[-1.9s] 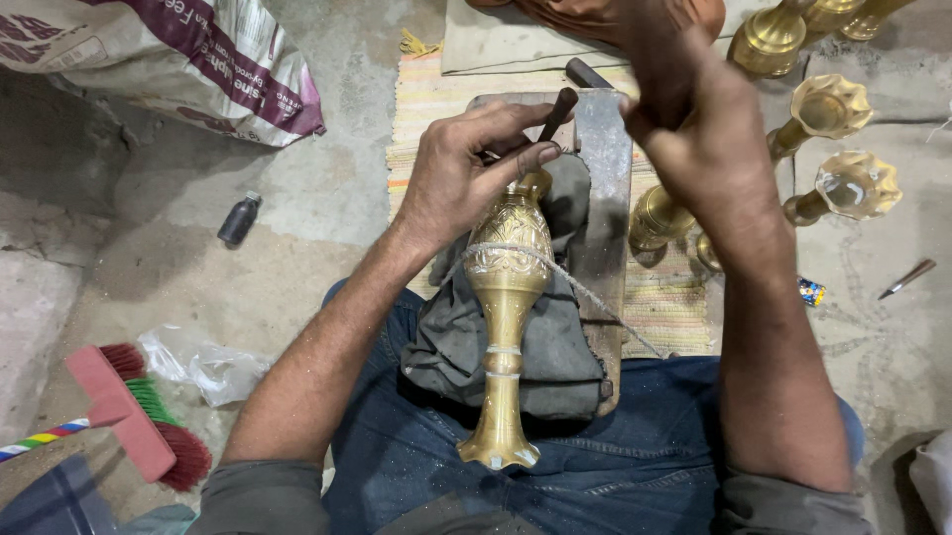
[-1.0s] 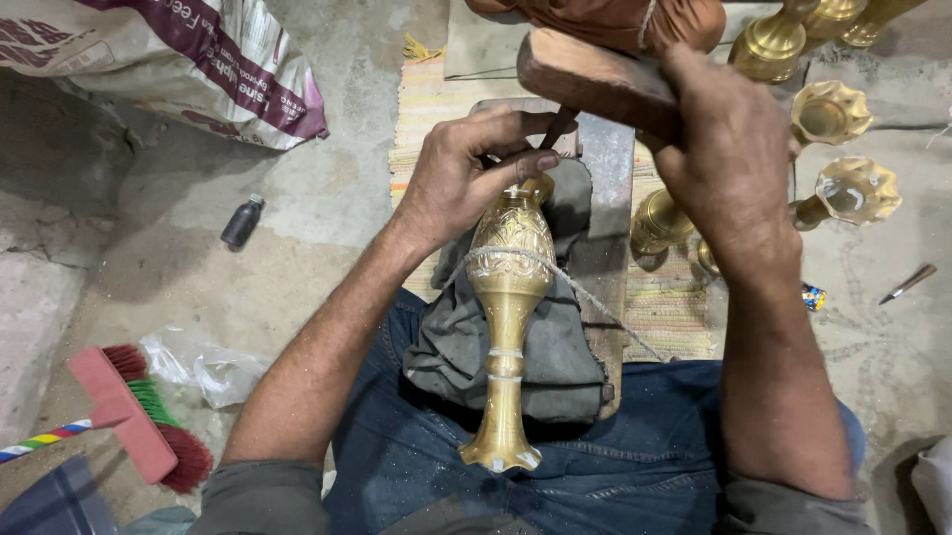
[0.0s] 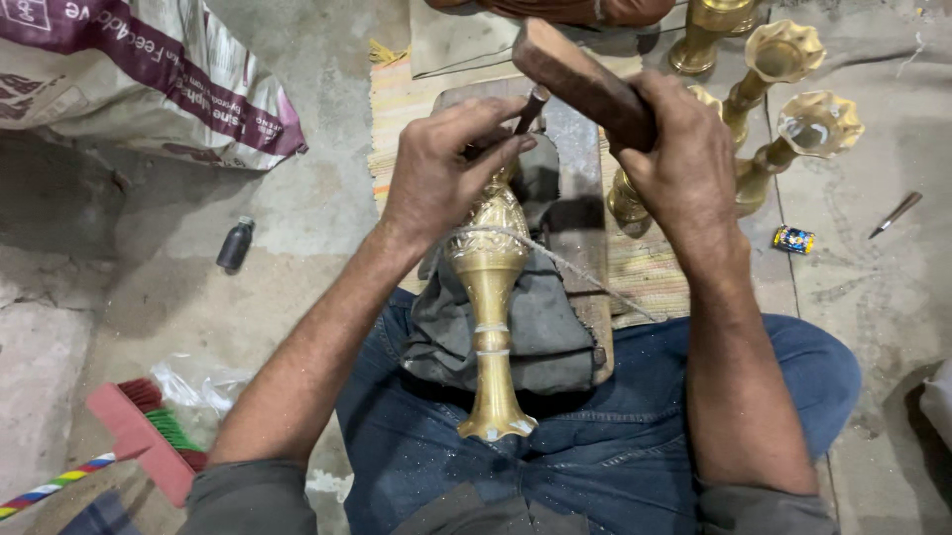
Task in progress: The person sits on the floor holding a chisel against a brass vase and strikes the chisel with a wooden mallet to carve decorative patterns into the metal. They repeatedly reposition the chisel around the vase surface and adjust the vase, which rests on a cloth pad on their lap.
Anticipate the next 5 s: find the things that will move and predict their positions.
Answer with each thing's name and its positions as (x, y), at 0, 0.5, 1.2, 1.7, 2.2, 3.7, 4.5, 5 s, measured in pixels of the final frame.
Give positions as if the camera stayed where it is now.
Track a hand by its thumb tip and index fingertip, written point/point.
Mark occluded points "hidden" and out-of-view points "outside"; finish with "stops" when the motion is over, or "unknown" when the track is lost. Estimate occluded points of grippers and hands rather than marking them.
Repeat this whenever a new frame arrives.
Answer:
dark metal chisel: (527, 117) (523, 112) (525, 109) (523, 113) (538, 114) (523, 110) (513, 114) (500, 112)
wooden block mallet: (589, 86) (606, 81) (615, 64) (595, 81) (636, 57) (637, 61) (599, 84) (578, 61)
left hand: (526, 148)/(525, 103) (523, 143)/(521, 101) (525, 142)/(523, 98) (525, 141)/(526, 103) (526, 146)/(530, 105) (517, 144)/(524, 97) (514, 146)/(522, 97) (501, 144)/(505, 97)
right hand: (623, 144)/(634, 94) (651, 121)/(656, 79) (649, 125)/(658, 92) (647, 112)/(658, 100) (626, 107)/(656, 79) (635, 117)/(662, 86) (649, 118)/(657, 91) (631, 87)/(648, 54)

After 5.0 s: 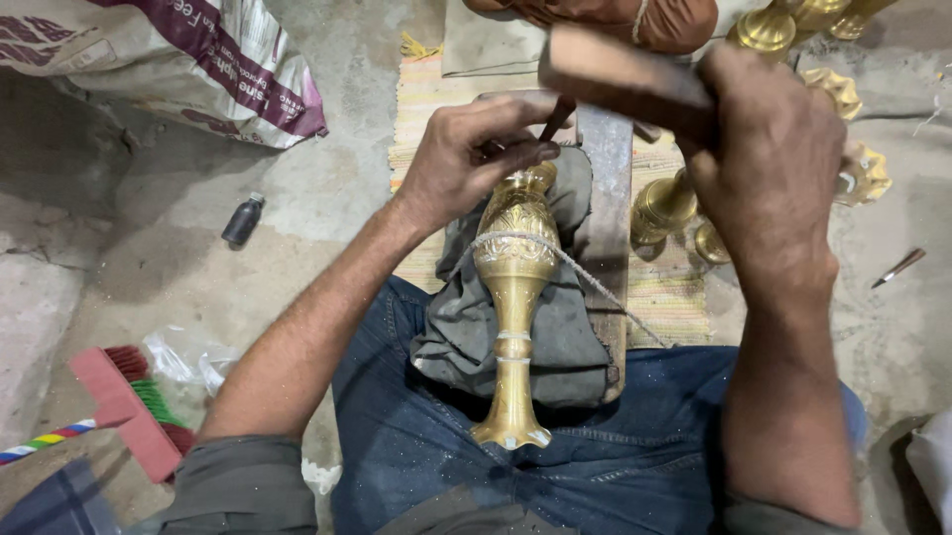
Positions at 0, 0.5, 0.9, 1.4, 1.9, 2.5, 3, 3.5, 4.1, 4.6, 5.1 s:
dark metal chisel: (553, 123) (521, 126) (526, 121) (528, 132) (520, 130) (518, 130) (515, 129) (506, 143) (474, 108) (545, 118) (549, 110)
wooden block mallet: (637, 83) (604, 77) (644, 66) (614, 101) (670, 57) (617, 106) (646, 73) (598, 105) (543, 109) (577, 141) (626, 61)
left hand: (548, 154)/(561, 109) (524, 151)/(529, 110) (526, 156)/(527, 107) (523, 158)/(524, 116) (516, 159)/(515, 118) (515, 156)/(515, 115) (513, 161)/(515, 119) (510, 166)/(510, 122) (495, 139)/(489, 94) (545, 149)/(546, 104) (546, 145)/(547, 105)
right hand: (684, 115)/(709, 85) (653, 109)/(678, 67) (659, 96)/(693, 75) (647, 117)/(678, 86) (640, 105)/(664, 67) (664, 114)/(683, 94) (668, 122)/(683, 92) (648, 109)/(662, 89) (554, 192)/(554, 165) (556, 182)/(555, 181) (671, 106)/(686, 60)

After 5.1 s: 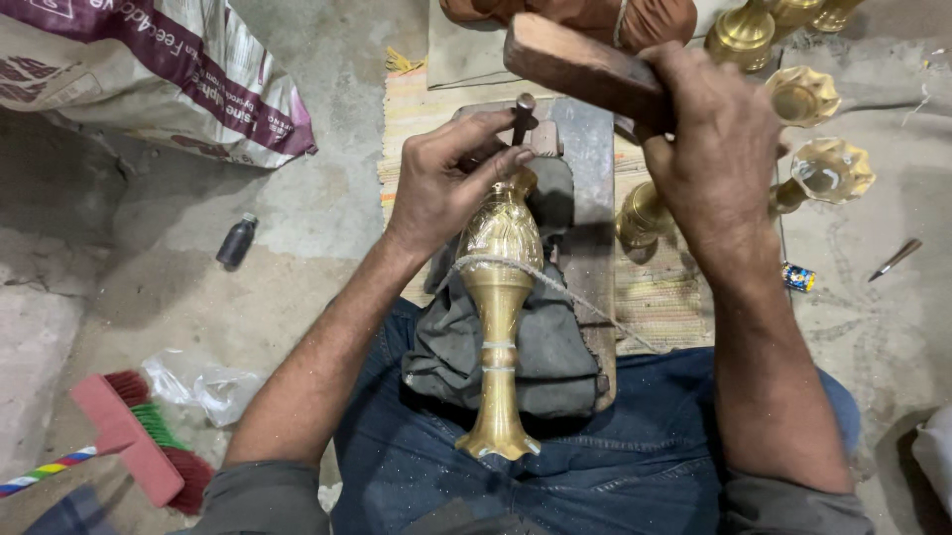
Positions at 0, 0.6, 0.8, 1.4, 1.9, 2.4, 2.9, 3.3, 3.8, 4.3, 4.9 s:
dark metal chisel: (521, 125) (522, 125) (523, 124) (524, 123) (534, 126) (530, 122) (525, 124) (520, 127) (516, 128) (478, 120) (520, 125)
wooden block mallet: (595, 71) (614, 71) (613, 69) (619, 67) (603, 76) (646, 60) (630, 63) (638, 65) (614, 62) (539, 113) (564, 91)
left hand: (520, 159)/(519, 120) (527, 160)/(523, 117) (529, 158)/(525, 117) (524, 156)/(536, 124) (529, 160)/(541, 114) (524, 159)/(533, 116) (522, 159)/(528, 117) (514, 156)/(523, 112) (510, 159)/(516, 113) (492, 151)/(495, 113) (519, 158)/(525, 112)
right hand: (644, 113)/(654, 68) (661, 102)/(668, 86) (655, 114)/(664, 84) (641, 104)/(656, 87) (642, 110)/(663, 88) (639, 100)/(664, 83) (640, 112)/(656, 79) (642, 103)/(657, 73) (635, 123)/(649, 83) (523, 176)/(527, 182) (565, 167)/(579, 132)

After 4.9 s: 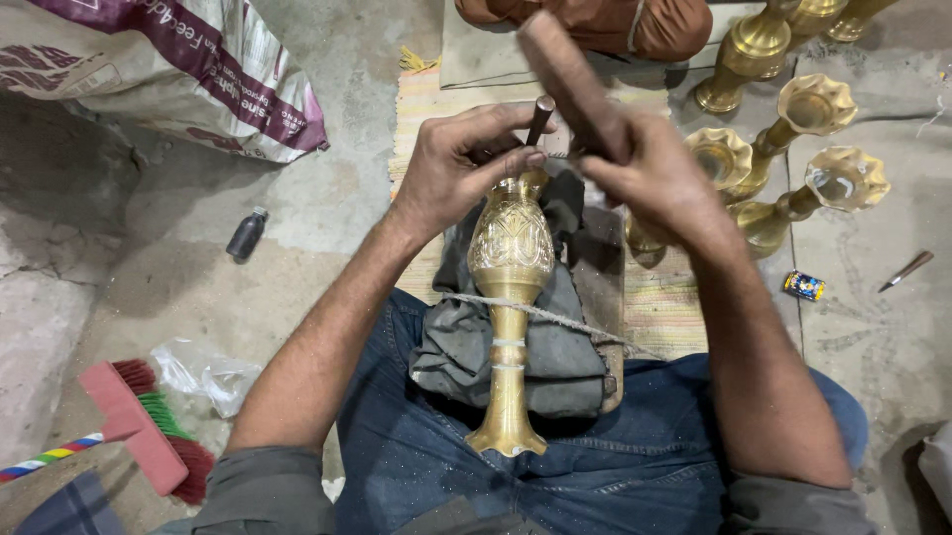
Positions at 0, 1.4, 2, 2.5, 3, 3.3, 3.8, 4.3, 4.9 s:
dark metal chisel: (537, 125) (539, 124) (519, 125) (518, 127) (518, 123) (517, 129) (516, 125) (477, 112) (531, 126)
wooden block mallet: (580, 92) (615, 73) (605, 85) (604, 96) (620, 78) (599, 99) (622, 75) (547, 108) (584, 80)
left hand: (535, 157)/(543, 112) (535, 161)/(543, 124) (520, 159)/(527, 117) (523, 154)/(525, 114) (518, 157)/(527, 119) (518, 156)/(523, 114) (513, 160)/(521, 123) (492, 141)/(497, 109) (528, 159)/(536, 113)
right hand: (579, 169)/(594, 134) (650, 130)/(666, 94) (658, 121)/(673, 79) (663, 135)/(683, 90) (655, 124)/(676, 100) (658, 129)/(679, 108) (660, 118)/(675, 99) (529, 174)/(536, 173) (595, 145)/(620, 117)

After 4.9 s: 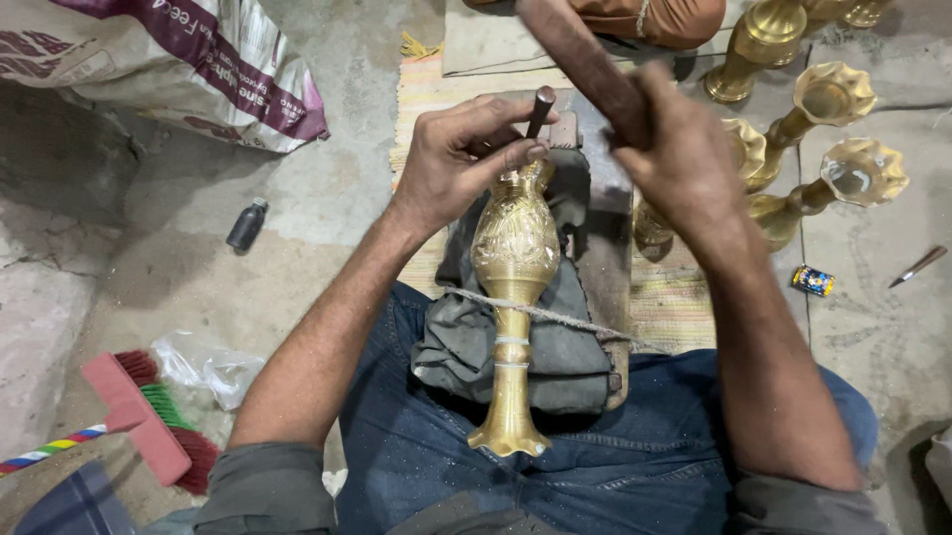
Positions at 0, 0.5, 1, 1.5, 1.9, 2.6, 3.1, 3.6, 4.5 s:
dark metal chisel: (537, 117) (533, 114) (531, 121) (527, 117) (524, 121) (521, 114) (515, 115) (511, 122) (529, 115)
wooden block mallet: (592, 68) (652, 56) (611, 85) (616, 70) (612, 86) (612, 76) (630, 65) (597, 86) (560, 116)
left hand: (533, 152)/(542, 103) (531, 153)/(534, 105) (533, 151)/(537, 107) (527, 152)/(537, 112) (524, 148)/(527, 104) (520, 152)/(527, 107) (513, 151)/(520, 110) (517, 151)/(526, 118) (530, 152)/(528, 111)
right hand: (603, 136)/(629, 107) (689, 100)/(710, 85) (665, 129)/(694, 84) (671, 106)/(694, 58) (673, 129)/(688, 82) (664, 123)/(684, 90) (663, 126)/(694, 96) (653, 123)/(684, 85) (550, 177)/(558, 168)

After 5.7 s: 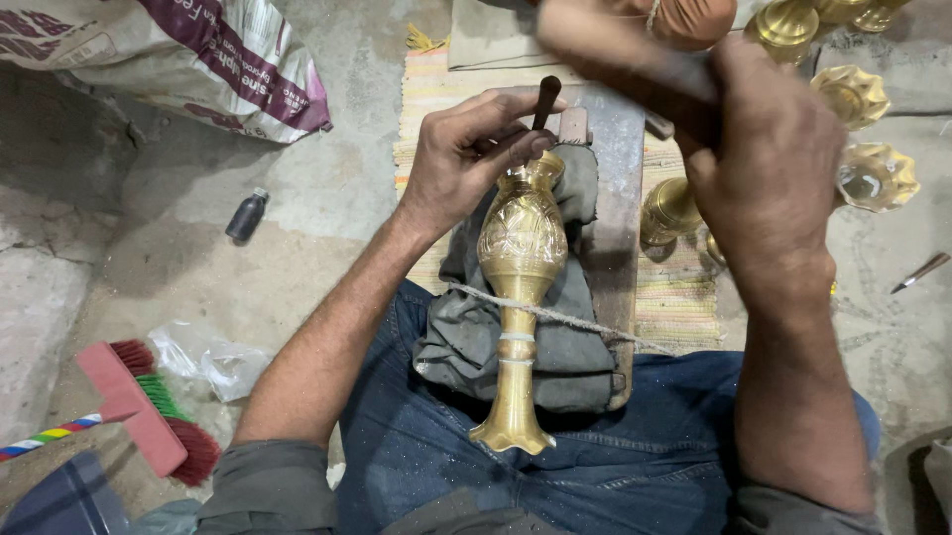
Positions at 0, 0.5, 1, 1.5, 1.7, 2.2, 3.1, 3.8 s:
dark metal chisel: (543, 108) (530, 112) (531, 108) (522, 110) (520, 120) (515, 126) (471, 95) (546, 111)
wooden block mallet: (637, 65) (634, 66) (648, 54) (612, 73) (609, 88) (619, 93) (527, 103) (609, 61)
left hand: (538, 147)/(547, 101) (532, 147)/(543, 105) (531, 148)/(540, 103) (523, 145)/(531, 108) (522, 143)/(528, 99) (521, 145)/(526, 107) (491, 123)/(495, 91) (545, 145)/(550, 100)
right hand: (684, 118)/(707, 84) (661, 102)/(703, 67) (685, 125)/(711, 94) (678, 121)/(709, 87) (671, 116)/(703, 76) (678, 113)/(702, 70) (538, 184)/(548, 150) (619, 135)/(641, 101)

